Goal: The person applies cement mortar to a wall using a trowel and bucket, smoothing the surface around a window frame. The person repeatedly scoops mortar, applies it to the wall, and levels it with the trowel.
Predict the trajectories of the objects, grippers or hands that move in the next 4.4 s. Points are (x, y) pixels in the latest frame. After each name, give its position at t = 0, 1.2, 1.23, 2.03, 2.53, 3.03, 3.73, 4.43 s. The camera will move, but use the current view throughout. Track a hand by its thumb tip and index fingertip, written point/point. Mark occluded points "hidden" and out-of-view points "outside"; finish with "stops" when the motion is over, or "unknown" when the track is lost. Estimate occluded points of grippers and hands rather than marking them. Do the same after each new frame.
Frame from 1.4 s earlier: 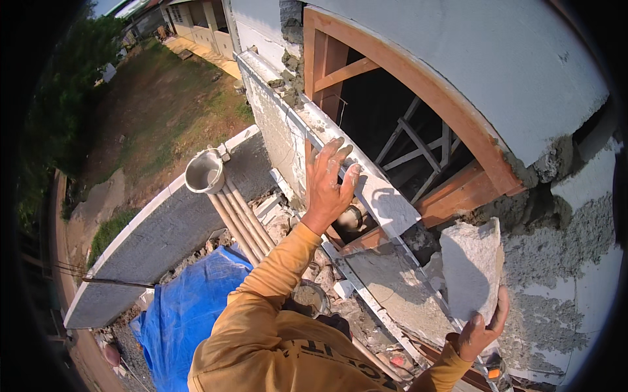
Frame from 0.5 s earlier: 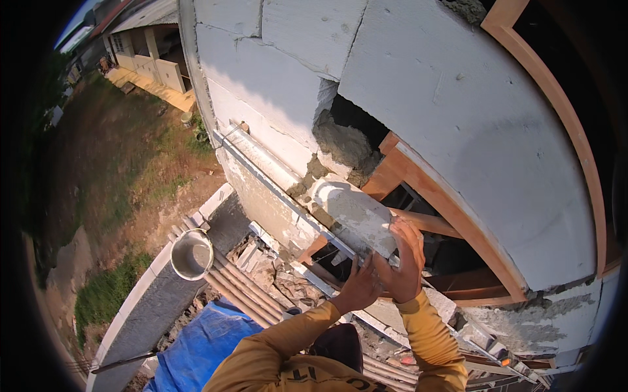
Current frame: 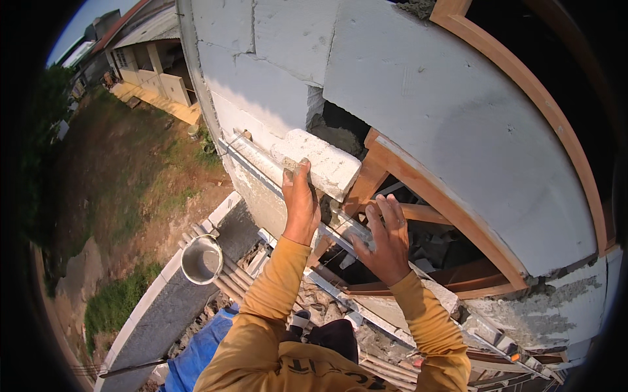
thick white concrete block piece: (319, 164) (337, 154) (335, 154) (335, 156) (326, 249) (333, 317) (350, 329) (380, 360)
steel trowel with wooden handle: hidden hidden hidden hidden (332, 349) (332, 349) (326, 338) outside
left hand: (306, 161)/(305, 157) (326, 154)/(322, 151) (328, 156)/(323, 152) (331, 170)/(323, 166) (317, 258)/(321, 232) (325, 322)/(337, 308) (342, 333)/(351, 326) (367, 358)/(378, 349)
right hand: (361, 236)/(371, 209) (383, 241)/(399, 221) (379, 232)/(395, 213) (346, 193)/(359, 176) (307, 303)/(318, 291) (327, 369)/(321, 369) (327, 337)/(317, 343) (353, 388)/outside

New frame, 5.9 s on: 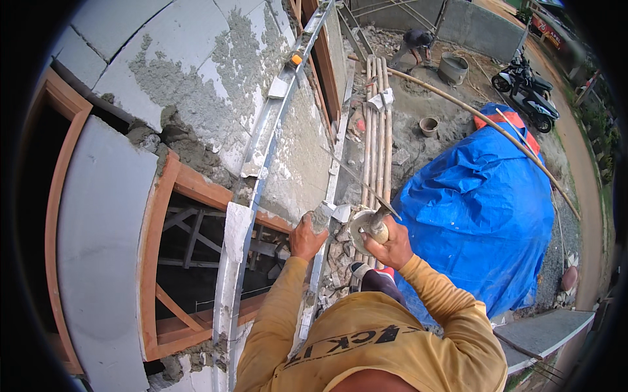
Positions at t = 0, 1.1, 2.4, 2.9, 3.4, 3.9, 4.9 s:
thick white concrete block piece: (322, 217) (234, 355) (161, 384) (160, 379) (156, 377) (156, 376) hidden
steel trowel with wooden handle: (371, 196) (331, 234) (323, 257) (327, 257) (329, 256) (328, 264) (391, 237)
left hand: (326, 229)/(310, 213) (242, 340)/(237, 330) (166, 363)/(175, 361) (169, 359)/(182, 364) (176, 358)/(158, 355) (176, 357)/(159, 352) (327, 297)/(325, 290)
right hand: (367, 241)/(371, 229) (362, 259)/(370, 252) (356, 276)/(355, 262) (361, 276)/(361, 264) (364, 277)/(361, 269) (361, 284)/(360, 275) (400, 249)/(406, 250)

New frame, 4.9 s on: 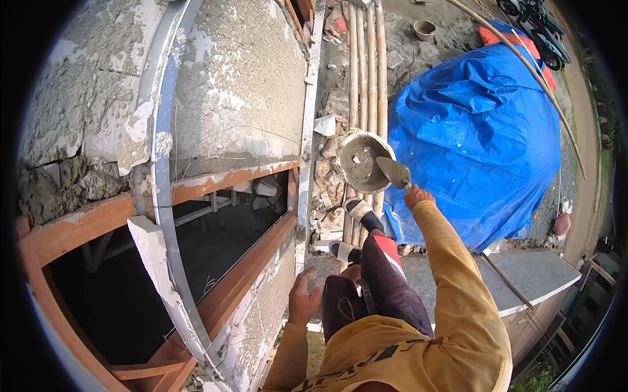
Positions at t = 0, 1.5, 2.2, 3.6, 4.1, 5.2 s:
steel trowel with wooden handle: (395, 173) (370, 180) outside outside (346, 231) (365, 172)
left hand: (318, 283)/(313, 273) (318, 307)/(314, 299) outside outside (203, 333)/(172, 328) (153, 308)/(133, 310)
right hand: (408, 193)/(414, 191) (404, 208)/(402, 197) outside outside (388, 261)/(394, 238) (370, 184)/(372, 183)

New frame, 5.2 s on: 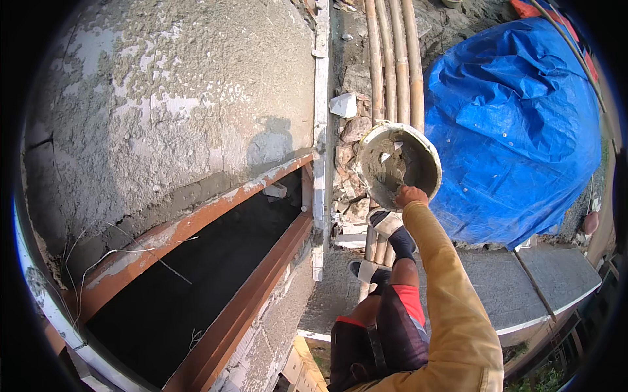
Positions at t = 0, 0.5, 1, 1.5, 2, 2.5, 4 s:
thin white concrete block slab: (105, 378) (105, 378) (105, 378) (105, 378) (105, 378) hidden outside
steel trowel with wooden handle: (396, 176) (400, 192) hidden hidden hidden hidden outside
left hand: (132, 387)/(117, 381) outside/(122, 381) outside outside outside outside outside
right hand: (403, 195)/(405, 192) (422, 224)/(425, 206) outside unknown

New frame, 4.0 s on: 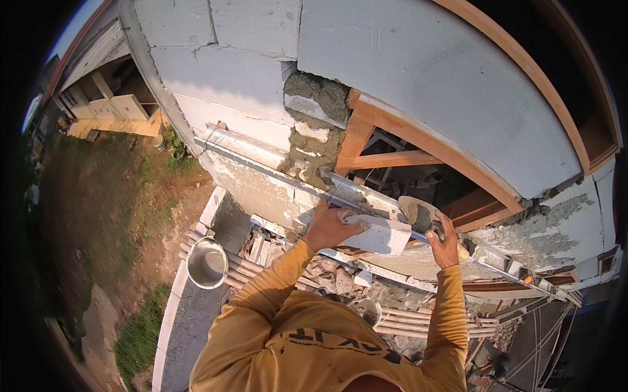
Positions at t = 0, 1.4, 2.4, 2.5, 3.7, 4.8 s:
thin white concrete block slab: (378, 235) (342, 236) (312, 92) (314, 92) (319, 87) (318, 86)
left hand: (363, 227)/(356, 218) (291, 164)/(291, 163) (292, 90)/(297, 99) (291, 90)/(297, 98) (302, 93)/(298, 81) (257, 165)/(260, 160)
right hand: (422, 235)/(431, 218) (365, 243)/(364, 234) (322, 129)/(328, 106) (323, 129)/(330, 107) (345, 113)/(345, 98) (440, 248)/(451, 236)

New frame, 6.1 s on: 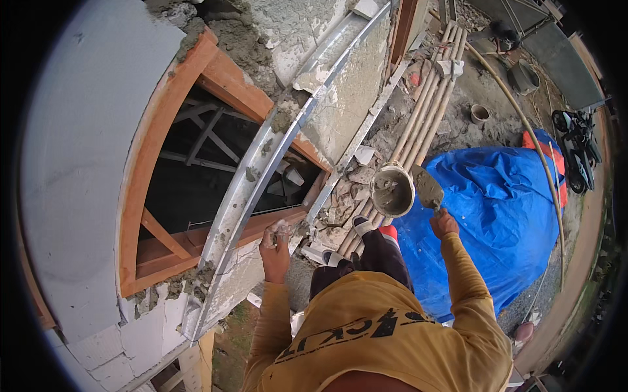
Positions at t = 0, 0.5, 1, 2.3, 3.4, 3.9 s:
steel trowel with wooden handle: (428, 188) (404, 204) (385, 203) (168, 336) (126, 306) (114, 304)
left hand: (284, 230)/(283, 223) (299, 243)/(299, 241) (303, 266)/(301, 264) (171, 339)/(157, 321) (129, 326)/(122, 304) (155, 348)/(139, 319)
right hand: (433, 219)/(439, 215) (409, 217)/(410, 218) (386, 213)/(388, 215) (187, 312)/(168, 295) (121, 280)/(130, 262) (126, 302)/(126, 279)

